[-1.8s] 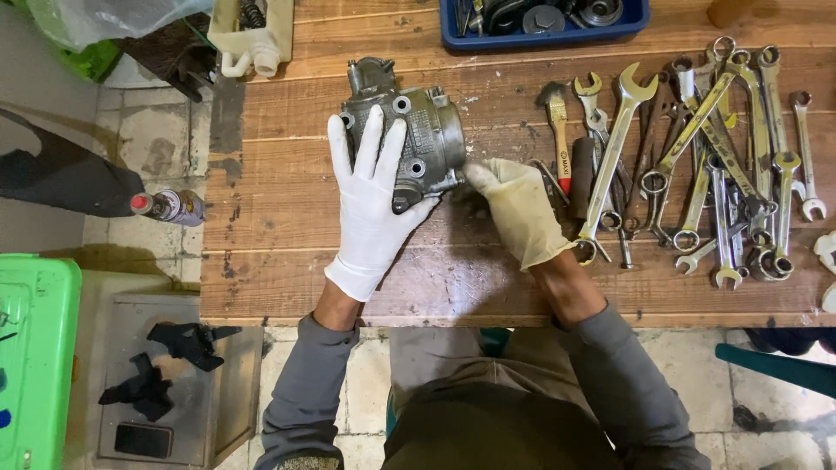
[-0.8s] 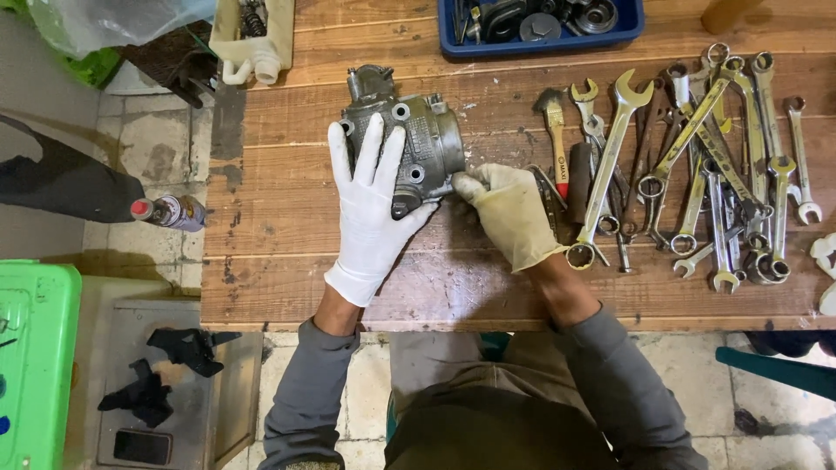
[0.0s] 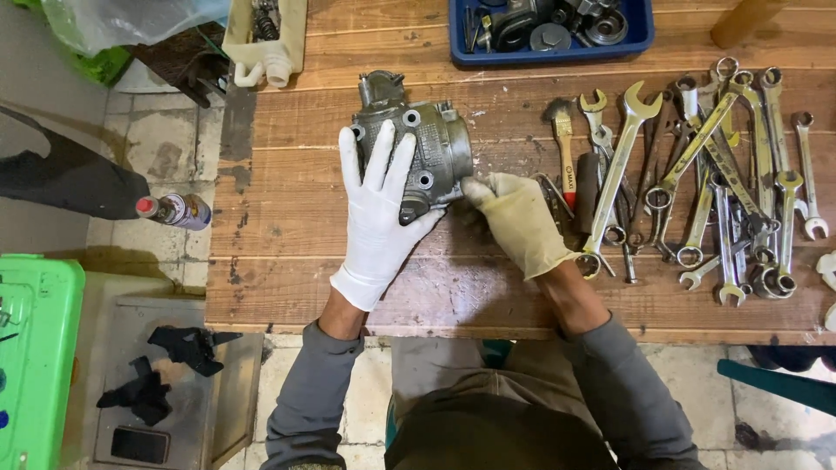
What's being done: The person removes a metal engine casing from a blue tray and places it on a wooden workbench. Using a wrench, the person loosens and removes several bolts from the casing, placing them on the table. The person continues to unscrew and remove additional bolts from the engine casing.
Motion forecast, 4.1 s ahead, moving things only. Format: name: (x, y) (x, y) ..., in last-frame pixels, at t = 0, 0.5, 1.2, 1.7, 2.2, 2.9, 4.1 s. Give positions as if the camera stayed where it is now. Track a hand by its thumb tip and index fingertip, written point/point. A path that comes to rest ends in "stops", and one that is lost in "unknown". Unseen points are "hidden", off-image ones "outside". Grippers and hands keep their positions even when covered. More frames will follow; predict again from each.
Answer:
left hand: (438, 211)/(410, 137) (438, 211)/(411, 138) (433, 219)/(401, 143) (428, 217)/(386, 149) (430, 218)/(398, 153) stops

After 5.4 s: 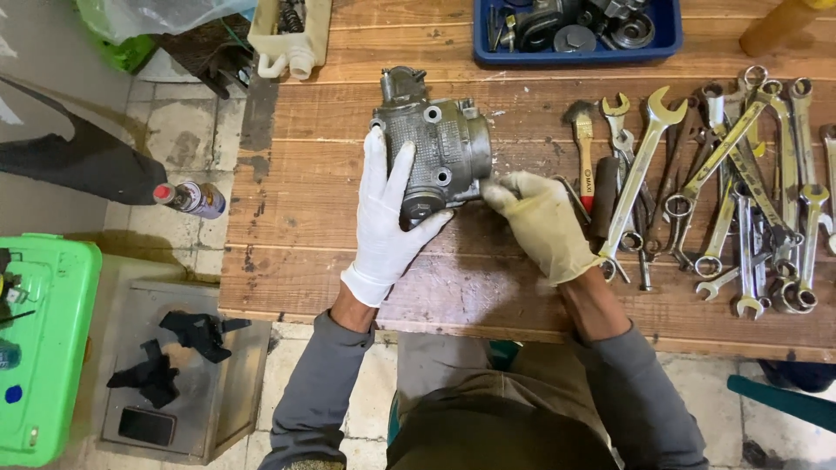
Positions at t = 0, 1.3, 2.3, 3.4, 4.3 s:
grey metal engine casing: (430, 149) (427, 149) (415, 152) (363, 145) (387, 170)
short steel bolt: hidden (488, 192) hidden (381, 59) (374, 52)
left hand: (453, 210)/(408, 145) (462, 201)/(383, 136) (417, 210)/(381, 128) (354, 188)/(329, 117) (357, 208)/(341, 118)
right hand: (480, 197)/(484, 194) (478, 197)/(486, 178) (522, 135)/(527, 125) (381, 42)/(393, 40) (529, 248)/(533, 229)

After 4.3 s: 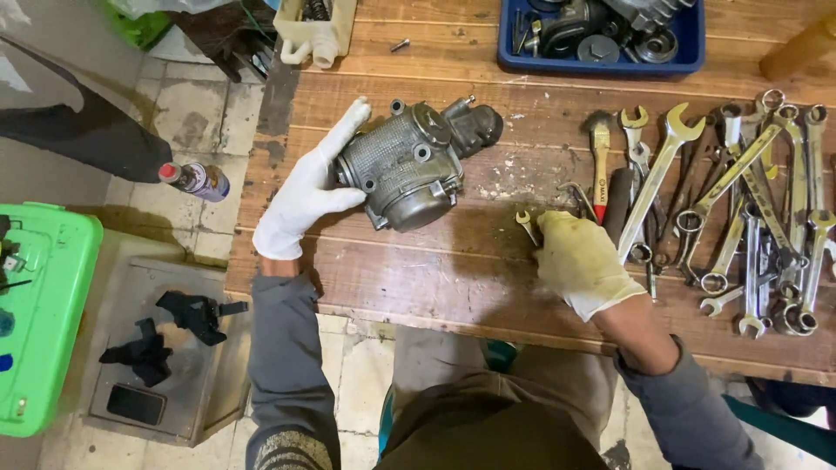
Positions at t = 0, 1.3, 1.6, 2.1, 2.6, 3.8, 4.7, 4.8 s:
small silver combination wrench: (537, 240) (504, 199) (498, 190) (490, 184) (480, 184) hidden (494, 184) (494, 185)
left hand: (376, 199)/(366, 109) (392, 154)/(383, 116) (391, 153)/(383, 117) (391, 153)/(381, 117) (390, 155)/(380, 119) (433, 226)/(407, 126) (491, 348)/(489, 248) (468, 370)/(475, 291)
right hand: (537, 252)/(541, 234) (494, 207)/(500, 192) (492, 194)/(496, 188) (513, 178)/(497, 178) (509, 170)/(495, 171) (467, 157)/(485, 166) (465, 194)/(468, 202) (464, 194)/(469, 199)

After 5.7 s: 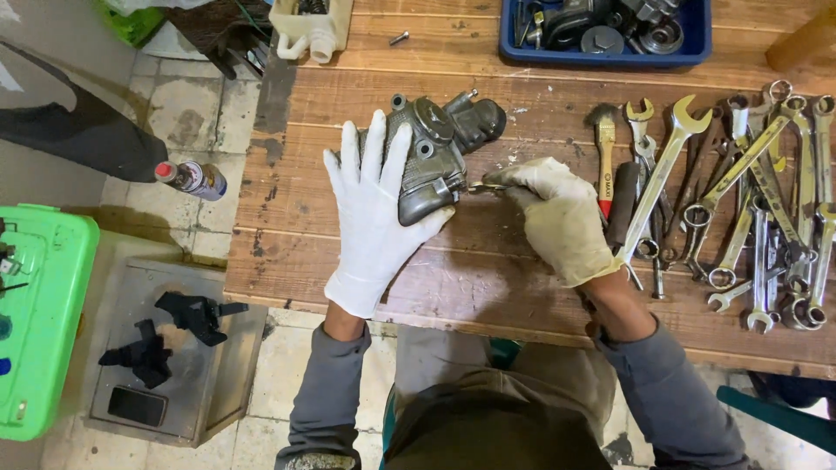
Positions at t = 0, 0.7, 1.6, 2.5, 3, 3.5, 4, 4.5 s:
small silver combination wrench: (496, 187) (488, 181) (520, 210) (544, 197) stops
left hand: (452, 209)/(408, 128) (454, 207)/(412, 136) (454, 208)/(411, 137) (393, 49)/(393, 32) (403, 46)/(401, 37) (397, 37)/(397, 29) (392, 28)/(389, 1) (393, 50)/(403, 30)
right hand: (514, 190)/(505, 177) (492, 190)/(485, 182) (543, 207)/(519, 201) (468, 188)/(460, 189) (460, 199)/(457, 197) (464, 192)/(468, 189) (467, 191)/(463, 194) (472, 188)/(460, 196)

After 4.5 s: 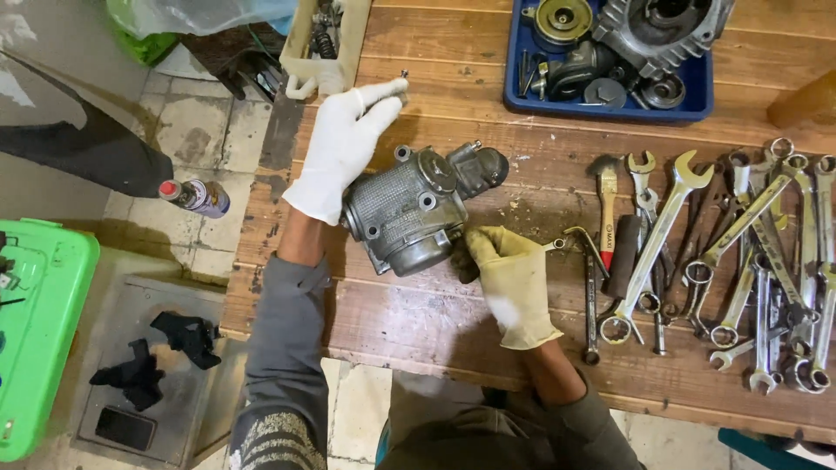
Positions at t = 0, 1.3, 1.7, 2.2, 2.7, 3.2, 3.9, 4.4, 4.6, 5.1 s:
left hand: (397, 102)/(408, 82) (423, 146)/(431, 119) (418, 143)/(432, 123) (417, 142)/(430, 121) (415, 132)/(427, 114) (414, 133)/(425, 115) (414, 134)/(426, 115) (414, 133)/(428, 118) (409, 130)/(429, 120) (406, 132)/(426, 121)

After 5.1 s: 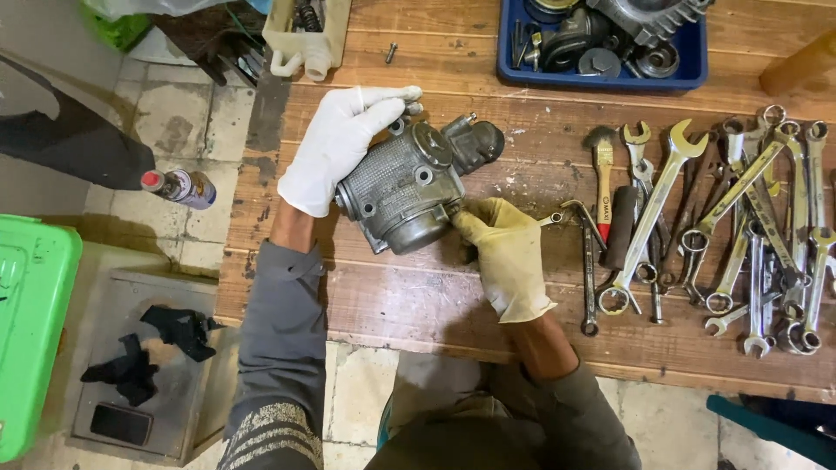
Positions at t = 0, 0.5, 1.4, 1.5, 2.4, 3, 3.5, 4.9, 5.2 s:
left hand: (400, 106)/(420, 96) (401, 109)/(418, 94) (399, 105)/(420, 99) (399, 104)/(420, 99) (402, 106)/(422, 96) (404, 101)/(389, 28) (412, 117)/(352, 4) (360, 57)/(373, 35) (355, 71)/(381, 48)
right hand: (457, 216)/(458, 214) (461, 214)/(468, 237) (463, 214)/(468, 233) (462, 215)/(474, 231) (466, 207)/(473, 227) (475, 197)/(465, 218) (472, 203)/(465, 226) (464, 209)/(480, 230) (466, 205)/(464, 226)

